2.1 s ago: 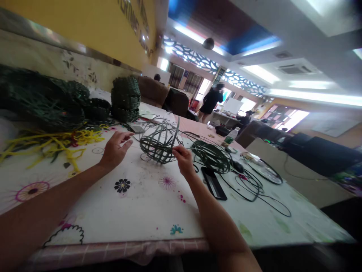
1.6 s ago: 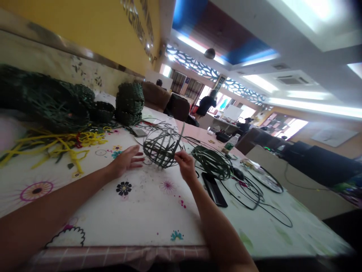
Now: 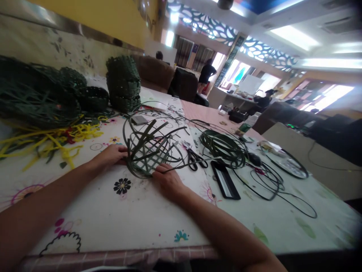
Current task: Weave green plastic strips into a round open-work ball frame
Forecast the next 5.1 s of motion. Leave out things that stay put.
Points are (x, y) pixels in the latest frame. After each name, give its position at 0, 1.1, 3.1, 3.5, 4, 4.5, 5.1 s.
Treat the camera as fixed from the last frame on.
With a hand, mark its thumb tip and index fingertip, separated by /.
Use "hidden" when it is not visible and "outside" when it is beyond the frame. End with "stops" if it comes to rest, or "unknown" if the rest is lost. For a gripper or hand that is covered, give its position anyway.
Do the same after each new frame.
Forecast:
green woven open-work ball frame: (148, 151) (159, 141) (152, 143) (147, 147) (138, 151) (136, 152) (158, 139)
left hand: (137, 155)/(132, 154) (138, 152)/(143, 150) (138, 157)/(136, 158) (134, 157)/(139, 160) (158, 166)/(159, 168) (154, 165)/(155, 165) (148, 147)/(147, 141)
right hand: (159, 176)/(157, 182) (171, 162)/(173, 164) (165, 167)/(163, 170) (162, 172)/(158, 170) (159, 175)/(154, 174) (161, 172)/(154, 169) (165, 159)/(165, 162)

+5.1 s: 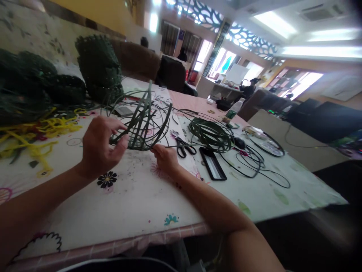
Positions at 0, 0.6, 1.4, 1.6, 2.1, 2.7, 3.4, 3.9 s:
green woven open-work ball frame: (141, 128) (133, 127) (135, 123) (135, 122) (134, 122) (137, 124) stops
left hand: (128, 135)/(127, 129) (142, 147)/(137, 149) (139, 146)/(138, 145) (139, 145)/(138, 143) (136, 143)/(137, 142) (136, 144)/(135, 143) (139, 147)/(138, 147) (138, 146)/(137, 146)
right hand: (152, 149)/(152, 153) (146, 150)/(146, 151) (158, 149)/(144, 146) (159, 148)/(151, 151) (155, 149)/(159, 149) (148, 149)/(144, 143) (150, 146)/(143, 151) (156, 143)/(149, 144)

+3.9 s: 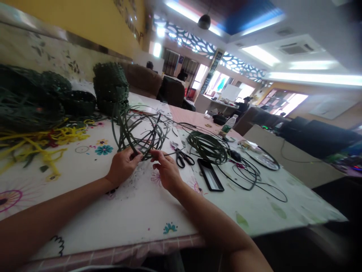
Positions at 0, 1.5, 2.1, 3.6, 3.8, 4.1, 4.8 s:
green woven open-work ball frame: (142, 136) (146, 138) (148, 137) (151, 137) (149, 136) (146, 137) (143, 134)
left hand: (142, 154)/(140, 155) (149, 158)/(148, 155) (141, 150)/(139, 150) (146, 155)/(139, 156) (143, 152)/(135, 152) (142, 151)/(133, 152) (141, 150)/(133, 151)
right hand: (158, 152)/(152, 153) (149, 161)/(144, 164) (151, 165)/(145, 169) (152, 156)/(151, 152) (154, 157)/(152, 153) (149, 161)/(149, 164) (147, 162)/(150, 155)

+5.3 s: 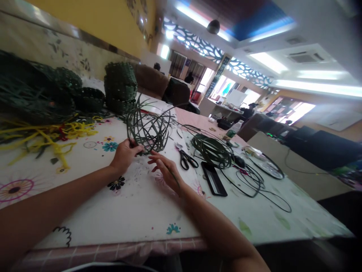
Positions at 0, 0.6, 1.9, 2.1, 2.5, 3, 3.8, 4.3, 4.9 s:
green woven open-work ball frame: (149, 131) (157, 140) (154, 137) (144, 133) (156, 140) (160, 143) (147, 148) (144, 151) (143, 153)
left hand: (145, 146)/(137, 146) (150, 163)/(150, 160) (146, 146)/(142, 148) (141, 140)/(138, 142) (151, 154)/(148, 155) (153, 160)/(150, 161) (123, 143)/(122, 142) (129, 147)/(129, 147) (127, 145)/(125, 146)
right hand: (157, 160)/(148, 159) (155, 161)/(149, 163) (165, 154)/(161, 151) (154, 162)/(155, 164) (153, 163)/(152, 159) (155, 169)/(152, 168) (158, 173)/(152, 173) (157, 171)/(154, 175) (157, 173)/(149, 172)

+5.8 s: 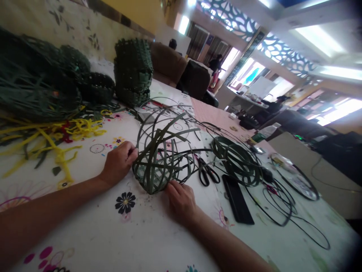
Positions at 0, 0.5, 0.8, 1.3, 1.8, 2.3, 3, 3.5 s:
green woven open-work ball frame: (157, 162) (159, 160) (162, 158) (164, 156) (162, 156) (156, 160) (141, 175) (138, 179)
left hand: (137, 150)/(133, 155) (141, 148)/(139, 152) (140, 159)/(143, 152) (145, 159)/(140, 153) (144, 159)/(140, 152) (131, 140)/(130, 139) (127, 159)/(136, 158) (136, 167)/(146, 156)
right hand: (171, 192)/(166, 195) (171, 189)/(168, 195) (173, 188)/(170, 194) (174, 184)/(172, 190) (174, 183)/(171, 188) (174, 190)/(165, 191) (169, 199)/(161, 204) (169, 202)/(161, 207)

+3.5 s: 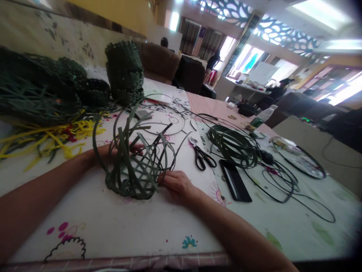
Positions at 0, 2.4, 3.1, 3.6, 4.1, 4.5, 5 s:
green woven open-work ball frame: (136, 166) (146, 151) (161, 134) (140, 137) (143, 139) (151, 134) (148, 138)
right hand: (164, 183)/(158, 188) (169, 170)/(165, 173) (171, 155)/(171, 161) (152, 144)/(154, 150) (152, 146)/(153, 153) (171, 137)/(171, 141) (160, 145)/(161, 150)

